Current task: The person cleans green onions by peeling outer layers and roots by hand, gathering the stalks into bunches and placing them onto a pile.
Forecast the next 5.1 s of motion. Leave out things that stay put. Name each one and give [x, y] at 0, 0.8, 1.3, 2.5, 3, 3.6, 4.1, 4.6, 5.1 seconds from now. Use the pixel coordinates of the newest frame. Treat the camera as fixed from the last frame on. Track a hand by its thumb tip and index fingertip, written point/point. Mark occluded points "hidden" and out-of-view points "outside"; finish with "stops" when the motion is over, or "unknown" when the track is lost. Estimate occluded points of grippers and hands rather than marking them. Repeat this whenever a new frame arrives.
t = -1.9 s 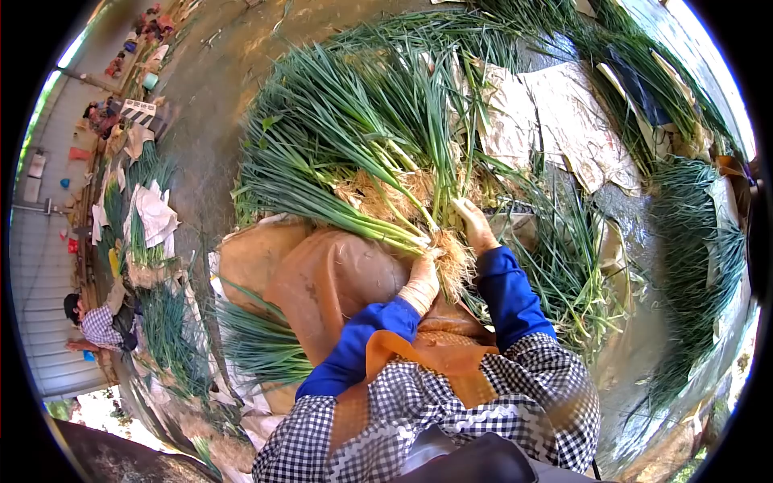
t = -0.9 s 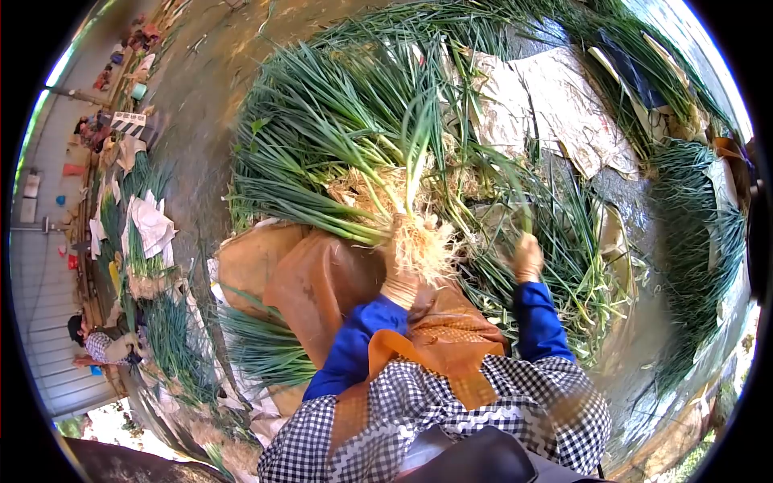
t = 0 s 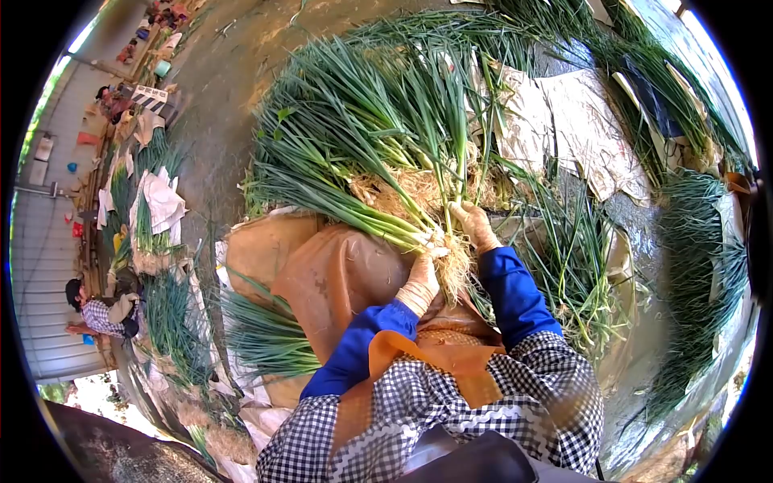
large bunch of green onions: [386, 208] [384, 211] [382, 215] [361, 204] [356, 192] [397, 206] [381, 205] [383, 211] [394, 217]
left hand: [442, 250]/[440, 238] [436, 249]/[442, 235] [433, 243]/[437, 231] [399, 239]/[404, 219] [399, 239]/[402, 220] [449, 242]/[450, 228] [428, 249]/[430, 228] [434, 253]/[443, 234] [455, 259]/[456, 247]
right hand: [449, 205]/[449, 210] [444, 192]/[439, 193] [544, 296]/[553, 292] [564, 268]/[572, 263] [462, 167]/[473, 167] [484, 240]/[481, 231] [505, 216]/[518, 212] [486, 205]/[487, 211] [462, 227]/[468, 231]

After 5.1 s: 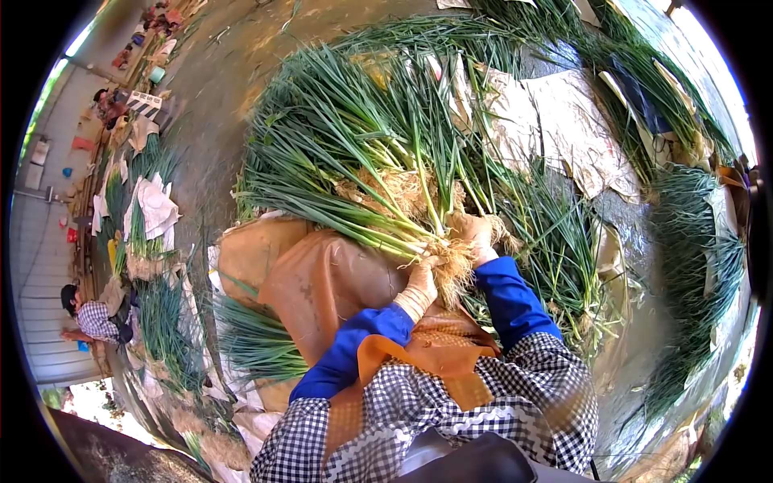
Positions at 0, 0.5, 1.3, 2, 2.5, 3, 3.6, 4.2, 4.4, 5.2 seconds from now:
large bunch of green onions: [380, 217] [381, 205] [391, 207] [387, 206] [331, 159] [382, 198] [392, 208] [387, 205] [390, 204] [394, 210]
left hand: [441, 258]/[443, 246] [409, 237]/[433, 235] [431, 254]/[434, 233] [417, 238]/[426, 227] [352, 219]/[373, 206] [422, 248]/[432, 234] [429, 252]/[434, 239] [421, 248]/[427, 235] stops
right hand: [448, 226]/[455, 230] [458, 218]/[451, 215] [484, 218]/[472, 224] [492, 230]/[490, 251] [491, 240]/[499, 239] [461, 231]/[447, 227] [459, 270]/[464, 270] [435, 193]/[440, 199] [449, 193]/[436, 189] [478, 311]/[481, 311]

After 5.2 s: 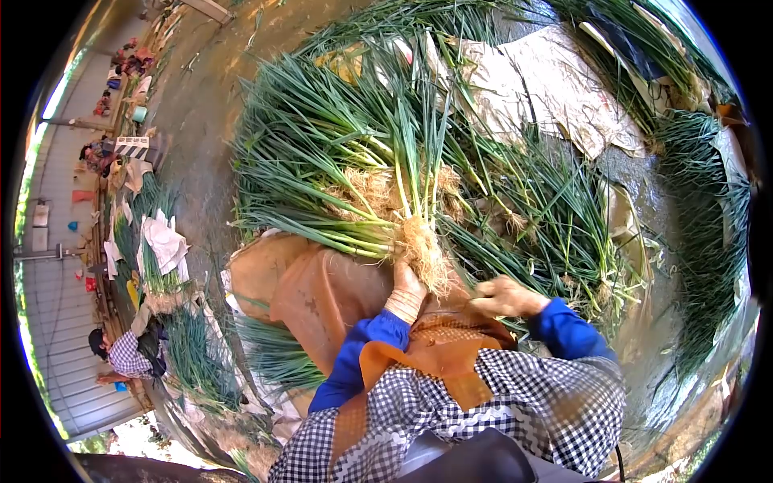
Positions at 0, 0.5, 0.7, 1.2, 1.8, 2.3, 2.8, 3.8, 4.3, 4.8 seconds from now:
large bunch of green onions: [380, 211] [377, 202] [374, 205] [385, 217] [389, 214] [384, 212] [382, 214] [329, 258] [324, 244] [253, 236]
left hand: [413, 245]/[417, 233] [416, 254]/[426, 237] [410, 243]/[426, 231] [418, 253]/[430, 241] [406, 242]/[423, 237] [404, 248]/[423, 242] [401, 245]/[420, 238] [419, 249]/[426, 237] [387, 243]/[408, 235] [222, 260]/[237, 245]
right hand: [482, 303]/[486, 302] [483, 203]/[497, 200] [482, 200]/[479, 210] [484, 246]/[484, 254] [430, 245]/[435, 251] [432, 226]/[433, 221] [456, 235]/[460, 225] [428, 279]/[424, 270] [404, 272]/[403, 269] [400, 232]/[385, 207]

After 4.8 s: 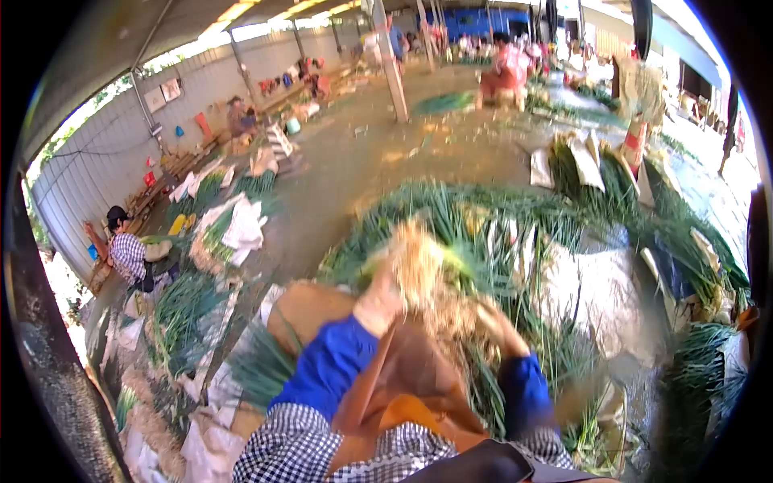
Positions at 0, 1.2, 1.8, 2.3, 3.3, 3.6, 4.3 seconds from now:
large bunch of green onions: [411, 254] hidden [287, 406] [275, 390] stops
plastic water bottle with green label: hidden hidden hidden hidden [400, 58] [400, 58] [418, 82]

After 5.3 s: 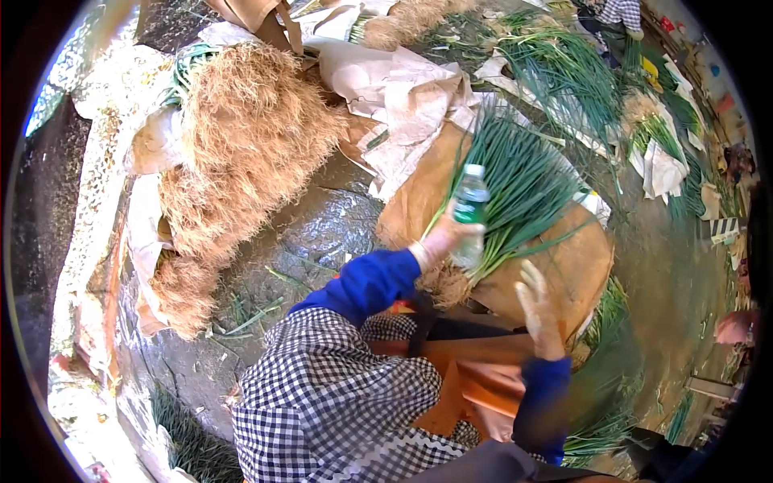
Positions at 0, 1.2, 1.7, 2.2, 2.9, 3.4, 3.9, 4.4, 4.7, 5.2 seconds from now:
large bunch of green onions: [507, 199] [507, 199] [507, 199] [480, 209] [499, 197] [490, 203] [514, 226] stops
plastic water bottle with green label: [469, 217] [399, 70] hidden hidden hidden hidden hidden hidden hidden hidden
left hand: [483, 227]/[473, 202] [435, 218]/[433, 213] [444, 235]/[443, 223] [452, 248]/[457, 245] [461, 235]/[476, 235] [466, 262]/[469, 258] [433, 264]/[432, 264] [440, 273]/[440, 264] [453, 267]/[454, 264] [418, 283]/[417, 282]
right hand: [523, 288]/[529, 267] [569, 421]/[566, 419] [524, 471]/[520, 467] [570, 355]/[569, 344] [453, 248]/[455, 246] [594, 388]/[584, 388] [489, 479]/[482, 474] [446, 457]/[438, 455] [439, 452]/[430, 449] [432, 450]/[431, 452]

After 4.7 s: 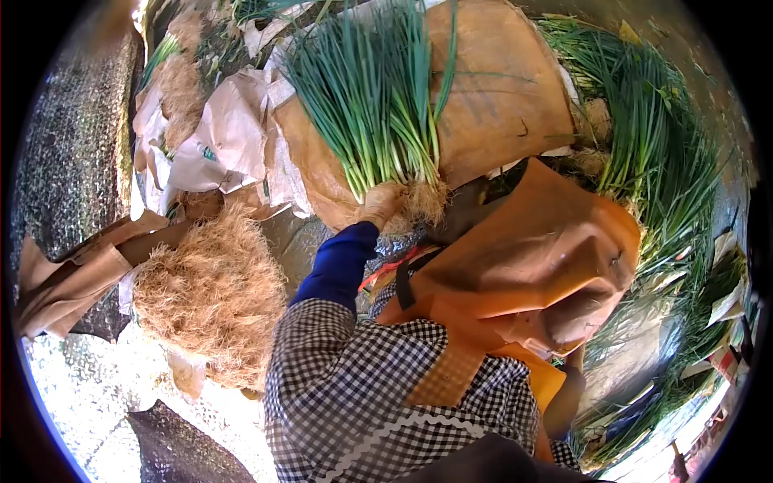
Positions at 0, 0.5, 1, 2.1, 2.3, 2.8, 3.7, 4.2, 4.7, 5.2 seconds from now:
small bunch of green onions: hidden hidden [679, 203] [633, 301] [639, 298] [633, 283] [678, 290] [650, 231] [654, 230] [619, 266]
left hand: [401, 193]/[401, 187] [379, 252]/[380, 249] [639, 252]/[637, 247] [593, 310]/[595, 299] [589, 312]/[596, 301] [594, 291]/[590, 295] [646, 300]/[639, 306] [617, 258]/[617, 264] [617, 259]/[614, 266] [584, 314]/[584, 306]
right hand: [572, 330]/[564, 333] [562, 339]/[564, 339] [668, 225]/[665, 222] [602, 336]/[598, 334] [604, 299]/[603, 297] [578, 369]/[572, 364] [550, 343]/[553, 342] [556, 330]/[557, 334] [630, 295]/[629, 290] [606, 319]/[602, 309]

